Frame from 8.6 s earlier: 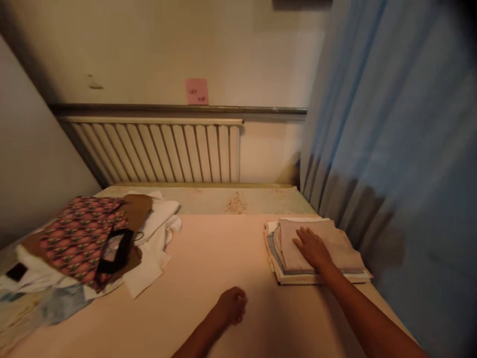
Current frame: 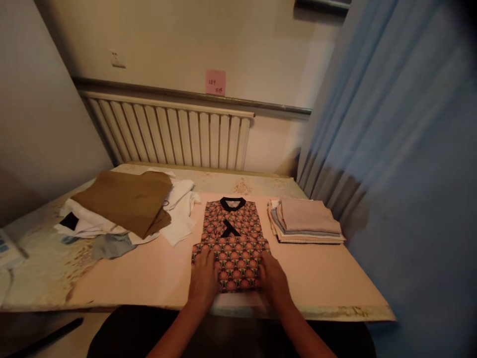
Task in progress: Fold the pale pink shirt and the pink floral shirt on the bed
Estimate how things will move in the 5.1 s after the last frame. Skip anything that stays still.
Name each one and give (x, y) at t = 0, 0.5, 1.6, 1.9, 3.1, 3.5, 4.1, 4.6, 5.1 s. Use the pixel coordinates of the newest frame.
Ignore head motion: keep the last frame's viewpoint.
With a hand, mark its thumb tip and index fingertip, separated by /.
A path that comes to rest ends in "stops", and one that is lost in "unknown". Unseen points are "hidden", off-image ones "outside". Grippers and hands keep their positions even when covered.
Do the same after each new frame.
left hand: (213, 267)/(214, 250) (229, 270)/(227, 255) (214, 263)/(210, 249) stops
right hand: (263, 266)/(259, 253) (246, 271)/(247, 256) (259, 272)/(257, 258) (259, 272)/(256, 260) (260, 274)/(255, 269) (260, 274)/(254, 267) (261, 275)/(255, 269) (260, 274)/(255, 267) (260, 273)/(256, 263)

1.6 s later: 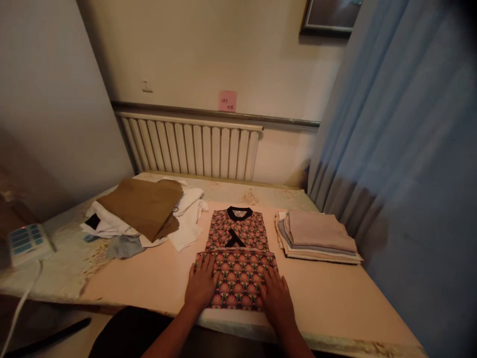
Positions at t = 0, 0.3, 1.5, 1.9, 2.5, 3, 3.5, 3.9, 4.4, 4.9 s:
right hand: (262, 286)/(261, 271) (263, 287)/(259, 273) (263, 289)/(258, 283) (264, 289)/(258, 281) (264, 289)/(258, 283) (264, 288)/(259, 281) (263, 288)/(260, 276) (263, 289)/(260, 278) (263, 289)/(259, 285) (263, 288)/(260, 276)

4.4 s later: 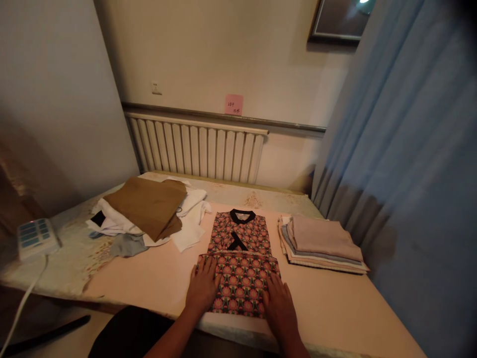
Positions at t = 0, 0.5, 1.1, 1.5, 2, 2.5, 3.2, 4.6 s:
left hand: (218, 274)/(216, 259) (218, 274)/(216, 260) (218, 274)/(217, 260) (218, 274)/(217, 260) (218, 274)/(217, 260) (218, 274)/(216, 260) (215, 273)/(215, 261) (225, 269)/(228, 258)
right hand: (265, 295)/(262, 290) (266, 294)/(262, 281) (266, 293)/(262, 282) (266, 292)/(265, 277) (267, 293)/(262, 281) (266, 292)/(265, 278) stops

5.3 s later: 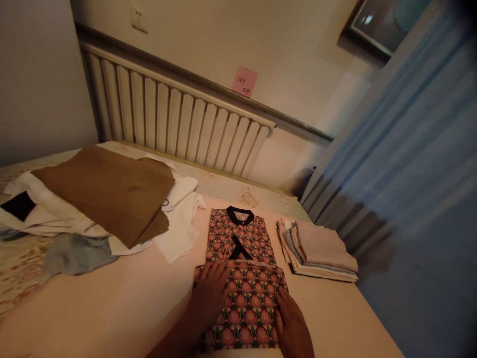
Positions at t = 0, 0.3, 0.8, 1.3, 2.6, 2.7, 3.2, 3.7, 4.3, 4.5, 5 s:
left hand: (230, 286)/(231, 271) (230, 285)/(231, 271) (230, 285)/(231, 271) (229, 286)/(231, 271) (230, 286)/(232, 270) (229, 285)/(232, 270) (223, 279)/(227, 265) stops

